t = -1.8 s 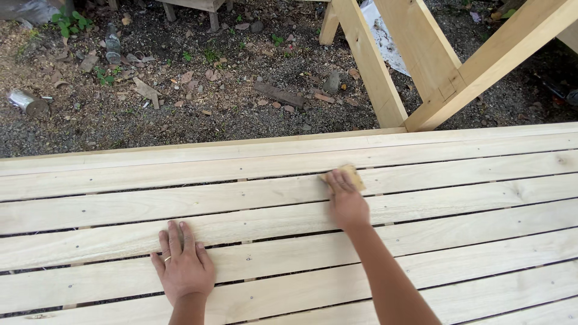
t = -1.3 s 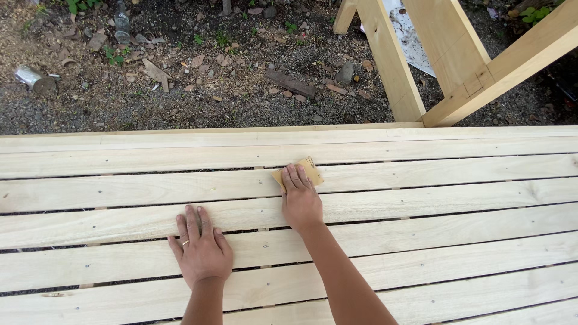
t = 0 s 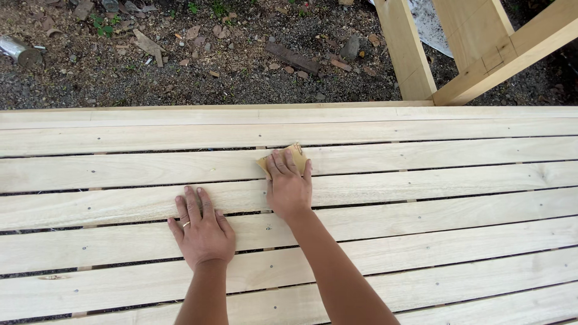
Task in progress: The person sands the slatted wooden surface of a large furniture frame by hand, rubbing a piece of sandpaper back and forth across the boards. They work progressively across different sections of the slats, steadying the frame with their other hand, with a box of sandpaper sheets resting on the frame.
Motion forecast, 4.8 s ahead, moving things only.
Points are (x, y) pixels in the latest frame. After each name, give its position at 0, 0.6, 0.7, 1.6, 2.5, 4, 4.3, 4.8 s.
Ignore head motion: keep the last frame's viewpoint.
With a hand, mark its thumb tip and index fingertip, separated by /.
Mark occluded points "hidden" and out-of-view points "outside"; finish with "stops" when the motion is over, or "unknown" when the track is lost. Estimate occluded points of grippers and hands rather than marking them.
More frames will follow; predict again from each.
folded tan sandpaper: (284, 160) (304, 153) (346, 151) (311, 186) (351, 195) (310, 208) (325, 218) (314, 209)
right hand: (275, 176)/(274, 159) (297, 171)/(293, 156) (332, 165)/(330, 149) (292, 202)/(294, 179) (340, 215)/(335, 194) (315, 212)/(305, 202) (334, 214)/(319, 209) (325, 214)/(315, 206)

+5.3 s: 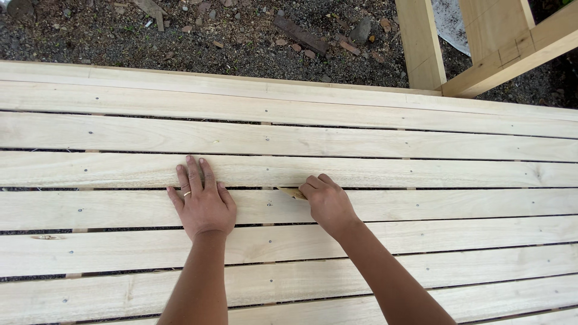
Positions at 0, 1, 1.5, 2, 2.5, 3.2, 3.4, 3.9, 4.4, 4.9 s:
folded tan sandpaper: (294, 193) (328, 193) (399, 183) (248, 179) (296, 151) (288, 140) (268, 138) (286, 117) (425, 134) (341, 152)
right hand: (326, 198)/(313, 193) (336, 197)/(325, 191) (412, 195)/(406, 186) (249, 200)/(246, 177) (284, 166)/(288, 145) (277, 156)/(282, 134) (267, 159)/(262, 137) (274, 126)/(281, 110) (407, 134)/(419, 123) (335, 173)/(332, 152)

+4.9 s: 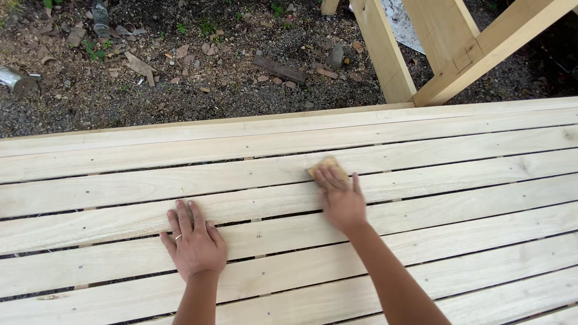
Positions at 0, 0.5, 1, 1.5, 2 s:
folded tan sandpaper: (328, 171) (248, 237) (358, 235) (456, 251) (395, 274)
left hand: (209, 223)/(190, 202) (206, 222)/(189, 201) (244, 254)/(225, 231) (244, 255)/(229, 230) (246, 256)/(230, 231)
right hand: (325, 191)/(319, 172) (255, 266)/(246, 241) (347, 253)/(353, 227) (436, 255)/(446, 237) (397, 298)/(380, 269)

